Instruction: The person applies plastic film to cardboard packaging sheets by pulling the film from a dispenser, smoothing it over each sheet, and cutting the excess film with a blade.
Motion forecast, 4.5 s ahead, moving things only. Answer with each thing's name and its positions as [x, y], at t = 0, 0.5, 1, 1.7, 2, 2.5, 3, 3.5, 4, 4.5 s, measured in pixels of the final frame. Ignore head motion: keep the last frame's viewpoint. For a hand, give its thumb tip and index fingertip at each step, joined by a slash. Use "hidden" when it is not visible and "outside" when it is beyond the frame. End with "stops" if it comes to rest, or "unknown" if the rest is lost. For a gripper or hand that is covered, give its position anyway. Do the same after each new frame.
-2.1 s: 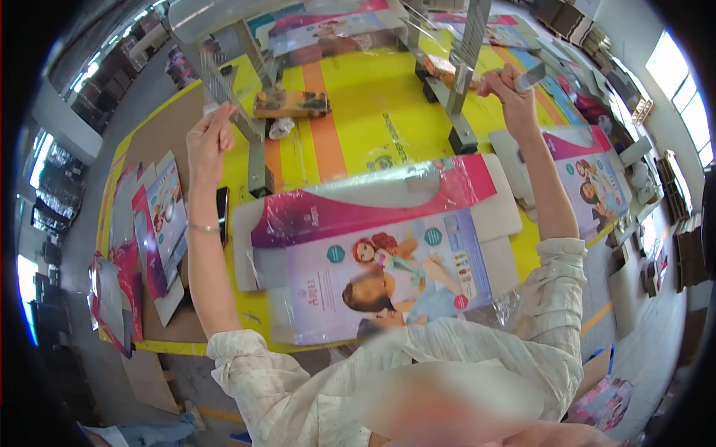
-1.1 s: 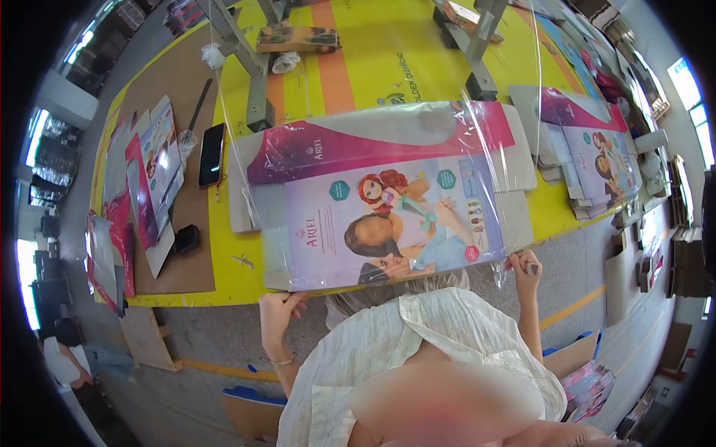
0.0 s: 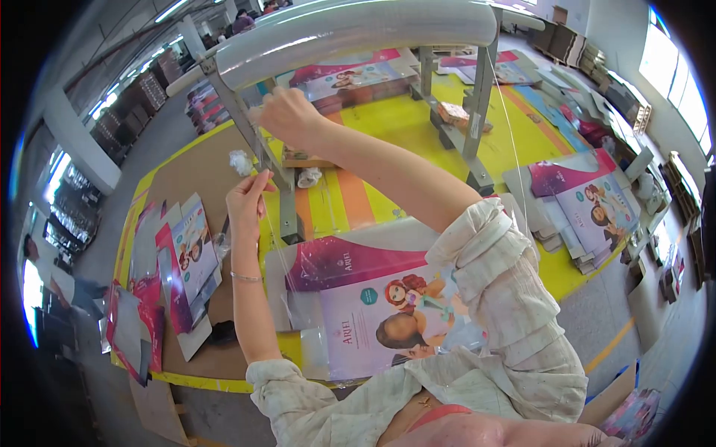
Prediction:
small metal blade: [438, 84] [381, 56] [501, 65] [433, 162] [408, 169] [437, 137] [454, 107] [446, 155] [581, 247] [605, 210]
clear plastic film piece: [386, 235] [387, 239] [410, 238] [376, 253] [365, 251] [385, 260] [399, 258] [400, 264] [436, 275] [436, 275]
left hand: [263, 172]/[270, 174] [262, 176]/[269, 177] [267, 162]/[273, 162] [271, 133]/[276, 138] [271, 134]/[276, 138] [266, 154]/[270, 157] [294, 167]/[297, 176] [321, 198]/[315, 186] [370, 250]/[364, 221] [406, 245]/[401, 214]
right hand: [268, 114]/[268, 114] [389, 75]/[389, 73] [508, 80]/[511, 78] [418, 173]/[431, 180] [403, 194]/[417, 192] [441, 157]/[441, 153] [463, 123]/[466, 117] [458, 164]/[460, 165] [572, 256]/[587, 249] [611, 217]/[614, 216]

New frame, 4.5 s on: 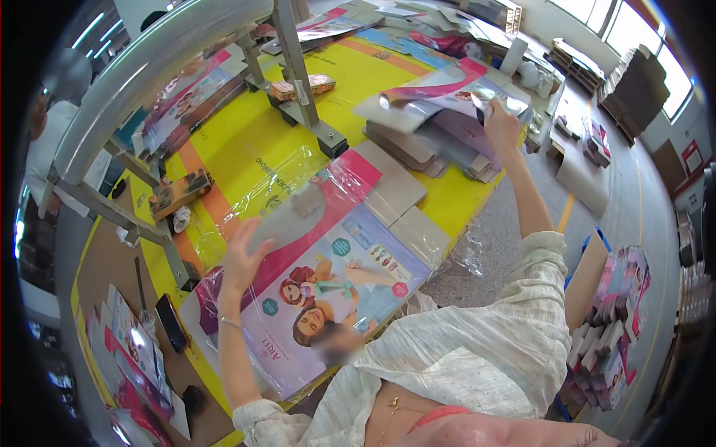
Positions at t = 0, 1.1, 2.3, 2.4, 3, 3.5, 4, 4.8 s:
small metal blade: [479, 107] [491, 156] [441, 180] [438, 186] [295, 141] [306, 126] [405, 206] [468, 243]
Ariel cardboard packaging sheet: [447, 98] [332, 203] [302, 284] [308, 285] [316, 276] stops
clear plastic film piece: [308, 263] [308, 263] [308, 263] [308, 263] [258, 199] [259, 204] [286, 230] [286, 230]
left hand: [267, 242]/[249, 214] [221, 268]/[206, 222] [229, 354]/[217, 336] [228, 356]/[221, 343] [192, 243]/[192, 235] [170, 239]/[170, 236] [236, 346]/[233, 333] [292, 394]/[303, 398]
right hand: [489, 111]/[493, 109] [476, 167]/[477, 176] [427, 202]/[442, 201] [424, 205]/[437, 205] [304, 139]/[299, 134] [310, 123]/[306, 122] [400, 206]/[401, 201] [445, 262]/[461, 259]

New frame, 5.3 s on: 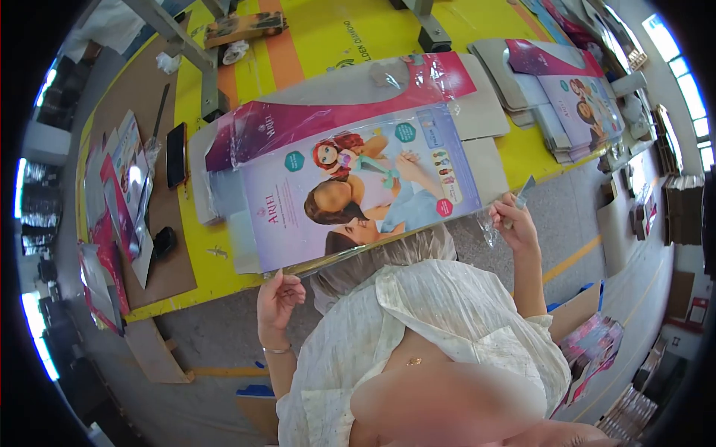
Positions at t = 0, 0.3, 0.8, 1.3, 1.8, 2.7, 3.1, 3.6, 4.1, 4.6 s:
small metal blade: [525, 192] [522, 193] [529, 23] outside outside [557, 98] [516, 211] [563, 171] outside outside
clear plastic film piece: hidden hidden hidden hidden outside [304, 80] [340, 139] [333, 121] [294, 98] [310, 98]
left hand: [271, 277]/[290, 280] [265, 262]/[287, 251] [228, 131]/[203, 101] outside outside [196, 205]/[206, 210] [286, 279]/[289, 279] [226, 275]/[230, 283] [146, 56]/[159, 57] [155, 45]/[164, 45]
right hand: [499, 205]/[515, 210] [495, 189]/[509, 199] [487, 32]/[498, 39] outside outside [511, 106]/[533, 114] [483, 215]/[497, 223] [545, 167]/[548, 174] outside outside

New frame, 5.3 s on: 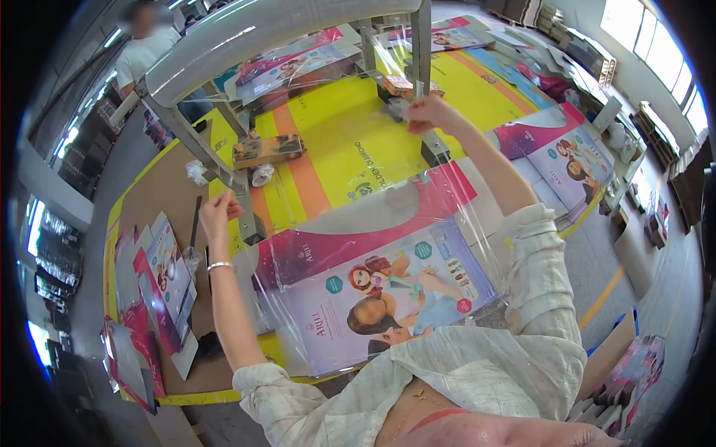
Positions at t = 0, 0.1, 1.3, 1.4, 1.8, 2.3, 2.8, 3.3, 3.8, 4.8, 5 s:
small metal blade: [398, 107] [394, 127] [541, 197] [541, 192] [578, 157] [572, 178] [586, 167] [529, 251] [526, 242] [520, 228] [508, 171]
Ariel cardboard packaging sheet: [559, 154] [559, 154] [558, 156] [559, 154] [555, 140] [560, 152] [556, 149] [532, 186] [394, 228] [378, 266] [378, 266]
clear plastic film piece: [364, 246] [365, 254] [436, 270] stops
left hand: [227, 192]/[232, 196] [238, 197]/[243, 201] [342, 285]/[345, 259] [349, 287]/[353, 260] [417, 269]/[425, 245] [505, 229]/[503, 221] [502, 232]/[501, 229] [518, 181]/[523, 184] [298, 270]/[288, 233] [253, 314]/[262, 321] [226, 302]/[227, 314]
right hand: [405, 115]/[408, 119] [403, 129]/[406, 133] [546, 204]/[554, 202] [544, 202]/[552, 200] [577, 168]/[583, 165] [555, 190]/[562, 190] [564, 189]/[568, 187] [514, 249]/[518, 243] [552, 224]/[559, 231] [514, 234]/[521, 234] [498, 181]/[499, 172]

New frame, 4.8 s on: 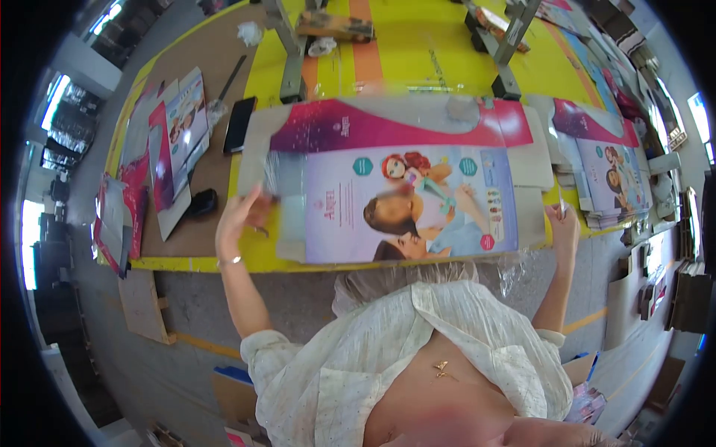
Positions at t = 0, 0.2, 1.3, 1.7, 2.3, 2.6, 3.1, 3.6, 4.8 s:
small metal blade: [562, 205] [573, 145] [469, 79] [531, 87] [579, 230] [552, 248] [567, 234] [589, 176] [607, 162]
clear plastic film piece: [403, 89] [403, 89] [403, 89] [410, 100] [409, 121] [409, 121] [409, 121] [409, 121] hidden
left hand: [263, 180]/[270, 191] [239, 161]/[235, 174] [322, 61]/[323, 62] [301, 78]/[305, 73] [266, 235]/[251, 229] [317, 265]/[320, 261] [312, 265]/[325, 251] [294, 184]/[266, 155] [281, 134]/[286, 138]
right hand: [554, 206]/[560, 211] [560, 149]/[564, 142] [489, 89]/[487, 86] [537, 96]/[535, 89] [563, 224]/[565, 225] [533, 251]/[535, 258] [539, 246]/[546, 252] [570, 173]/[567, 173] [570, 153]/[587, 165]

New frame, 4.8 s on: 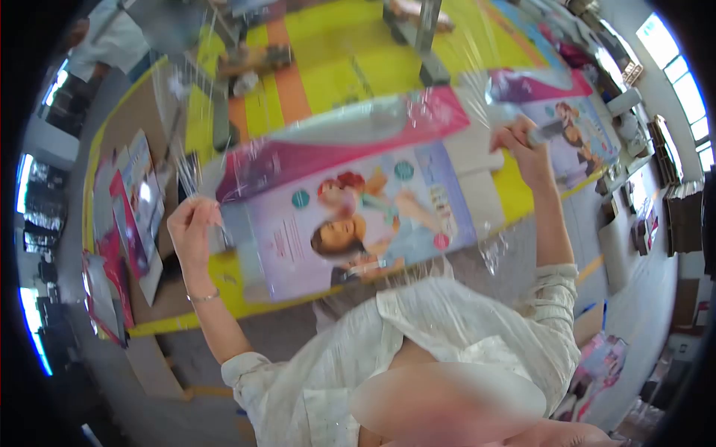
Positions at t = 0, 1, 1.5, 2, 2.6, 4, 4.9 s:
small metal blade: [545, 133] [575, 110] [159, 36] outside outside [586, 123] hidden
Ariel cardboard packaging sheet: [562, 123] [562, 123] [562, 123] [562, 123] [562, 123] [561, 99] [441, 122]
clear plastic film piece: [341, 106] [338, 150] [302, 145] [318, 139] [336, 125] [390, 180] [390, 180]
left hand: [208, 204]/[212, 206] [240, 306]/[241, 315] [159, 85]/[172, 85] [172, 77]/[178, 78] [170, 87]/[178, 86] [372, 146]/[380, 124] [369, 90]/[365, 50]
right hand: [500, 136]/[522, 143] [561, 118]/[557, 118] [173, 29]/[179, 21] outside outside [581, 131]/[583, 130] [575, 171]/[575, 181]

